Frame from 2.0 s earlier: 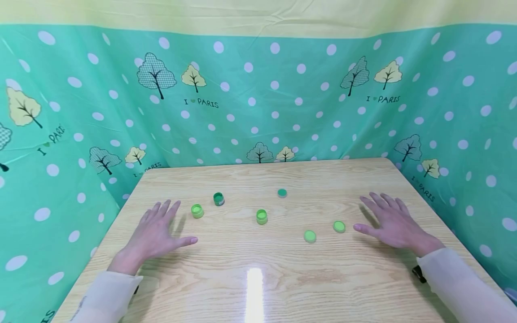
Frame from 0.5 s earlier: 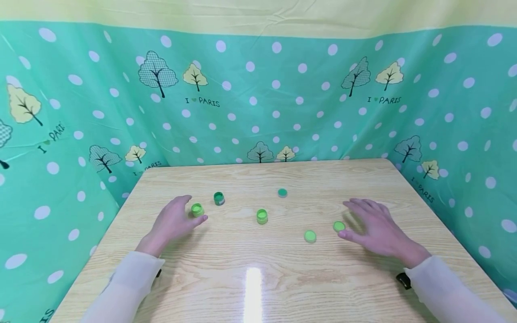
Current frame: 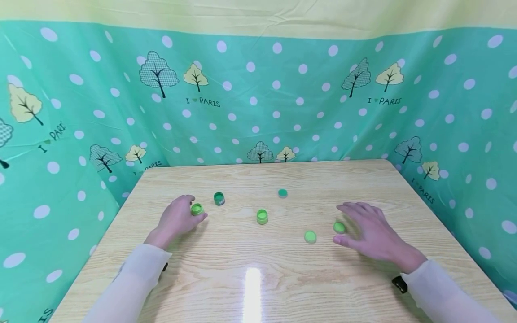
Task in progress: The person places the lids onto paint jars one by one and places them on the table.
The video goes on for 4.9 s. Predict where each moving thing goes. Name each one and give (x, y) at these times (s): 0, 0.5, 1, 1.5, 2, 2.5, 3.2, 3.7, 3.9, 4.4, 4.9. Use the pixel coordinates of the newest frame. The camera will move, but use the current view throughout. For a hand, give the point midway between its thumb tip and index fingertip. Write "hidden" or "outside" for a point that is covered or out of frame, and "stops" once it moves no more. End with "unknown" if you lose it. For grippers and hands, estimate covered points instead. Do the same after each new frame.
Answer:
light green paint jar: (197, 210) (197, 209) (197, 208) (196, 208) (201, 209) (214, 213) (233, 220) (243, 225) (244, 227) (249, 231) (255, 236)
left hand: (194, 207) (194, 208) (194, 212) (193, 213) (198, 214) (212, 218) (231, 227) (240, 232) (242, 234) (247, 238) (253, 244)
right hand: (336, 223) (332, 227) (327, 229) (323, 230) (320, 230) (318, 230) (314, 232) (309, 233) (308, 234) (305, 237) (305, 241)

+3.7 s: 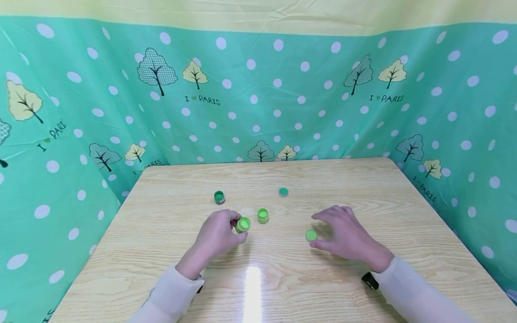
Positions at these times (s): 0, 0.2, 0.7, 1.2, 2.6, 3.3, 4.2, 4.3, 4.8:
light green paint jar: (243, 225) (245, 227) (250, 231) (255, 236) (266, 245) (268, 248) stops
light green jar lid: (311, 235) (311, 235) (311, 235) (311, 235) (304, 237) (297, 239) (288, 242) (287, 243) (282, 245)
left hand: (241, 232) (242, 234) (247, 238) (254, 244) (263, 252) (264, 254) (265, 260) stops
right hand: (310, 233) (308, 233) (306, 237) (306, 240) (298, 242) (291, 244) (282, 247) (282, 248) (278, 250)

